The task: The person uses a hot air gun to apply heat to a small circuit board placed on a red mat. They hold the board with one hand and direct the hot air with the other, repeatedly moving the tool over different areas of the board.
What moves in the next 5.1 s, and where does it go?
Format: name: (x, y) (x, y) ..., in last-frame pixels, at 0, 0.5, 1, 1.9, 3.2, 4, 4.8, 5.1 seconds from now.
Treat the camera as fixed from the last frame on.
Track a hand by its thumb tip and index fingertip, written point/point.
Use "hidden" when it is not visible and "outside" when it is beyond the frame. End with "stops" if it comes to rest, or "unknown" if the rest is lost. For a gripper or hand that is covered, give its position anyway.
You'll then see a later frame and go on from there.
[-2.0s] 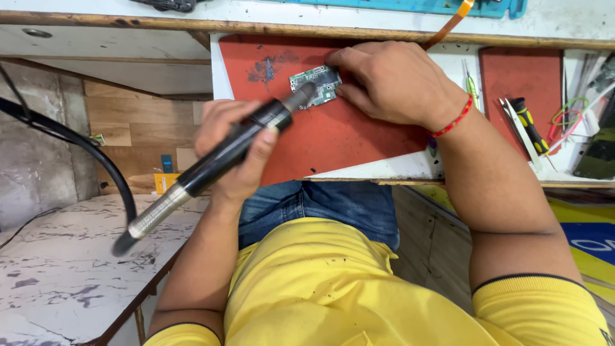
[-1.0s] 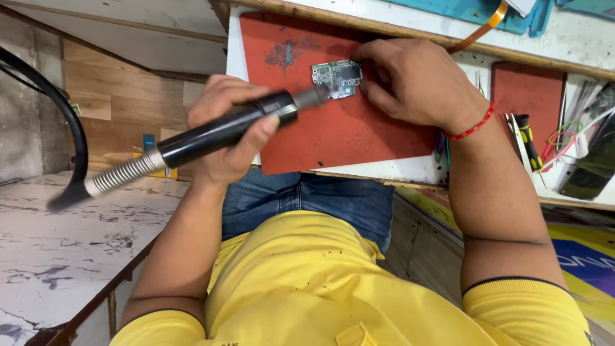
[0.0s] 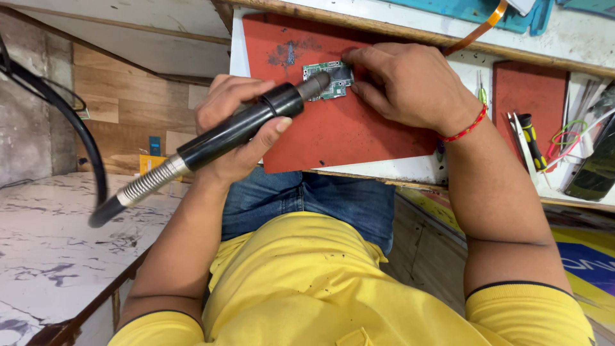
small green circuit board: (329, 80) (338, 81) (343, 81) (341, 80) (333, 82) (329, 84) (340, 80) (345, 75)
left hand: (291, 129)/(273, 95) (285, 127)/(268, 98) (278, 119)/(260, 94) (281, 117)/(262, 89) (292, 127)/(274, 96) (289, 118)/(267, 89) (284, 118)/(263, 92) (290, 126)/(273, 93)
right hand: (357, 89)/(348, 58) (368, 88)/(359, 61) (372, 85)/(362, 58) (364, 96)/(348, 59) (357, 84)/(349, 53) (354, 89)/(352, 61) (367, 89)/(365, 58) (364, 93)/(358, 55)

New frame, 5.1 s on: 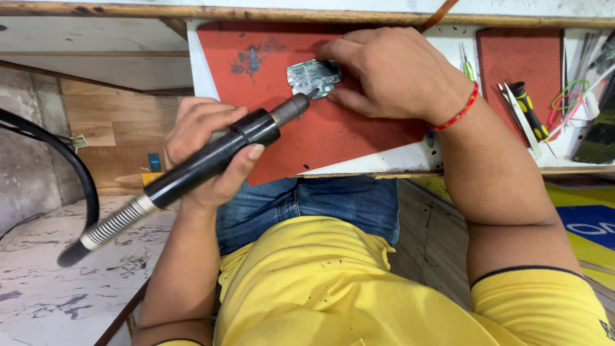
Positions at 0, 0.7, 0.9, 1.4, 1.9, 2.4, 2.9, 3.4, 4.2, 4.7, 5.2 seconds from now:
black hot air gun: (195, 167) (193, 161) (191, 155) (194, 158) (196, 167) (198, 165) (193, 164) (189, 161) (192, 166) (189, 165) (195, 170)
small green circuit board: (313, 77) (314, 78) (313, 73) (306, 74) (305, 80) (305, 80) (307, 82) (306, 80) (303, 82) stops

